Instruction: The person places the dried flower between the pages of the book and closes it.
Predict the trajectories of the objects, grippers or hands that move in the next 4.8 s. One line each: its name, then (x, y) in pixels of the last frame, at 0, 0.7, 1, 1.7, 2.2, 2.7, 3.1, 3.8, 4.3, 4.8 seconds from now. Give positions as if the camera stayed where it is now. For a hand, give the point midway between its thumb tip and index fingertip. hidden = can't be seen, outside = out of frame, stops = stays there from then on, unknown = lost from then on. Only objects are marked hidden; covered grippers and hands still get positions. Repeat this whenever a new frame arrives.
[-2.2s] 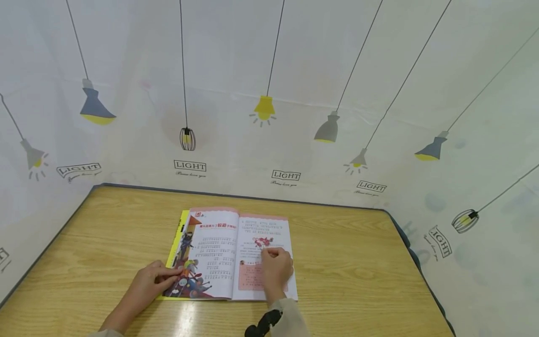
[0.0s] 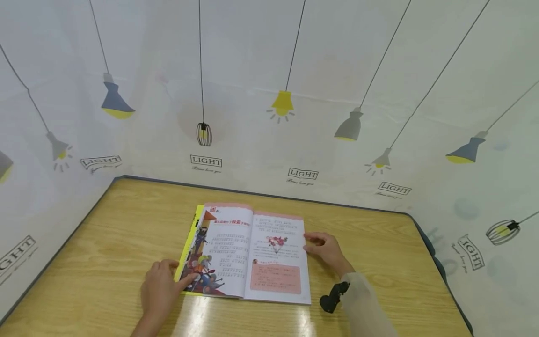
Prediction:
yellow-covered children's book: (248, 254) (248, 254) (248, 254) (248, 251) (250, 249) (255, 248) (262, 249) (273, 253) (276, 251) (279, 248)
left hand: (192, 264) (191, 265) (191, 265) (189, 254) (200, 246) (218, 242) (232, 241) (258, 242) (268, 246) (282, 249)
right hand: (303, 237) (304, 237) (303, 237) (304, 237) (303, 237) (304, 237) (304, 238) (304, 237) (304, 236) (299, 212)

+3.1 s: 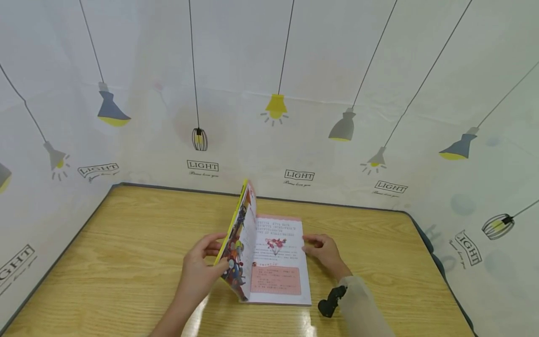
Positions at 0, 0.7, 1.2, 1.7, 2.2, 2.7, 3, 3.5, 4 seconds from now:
yellow-covered children's book: (259, 251) (271, 254) (274, 253) (277, 249) (275, 247) (274, 251) (275, 252) (277, 256) hidden
left hand: (230, 244) (255, 244) (266, 247) (280, 250) (286, 252) (302, 262) (293, 272) (267, 276) unknown
right hand: (302, 239) (303, 238) (302, 237) (296, 214) (287, 211) (293, 216) (297, 220) (302, 230) unknown

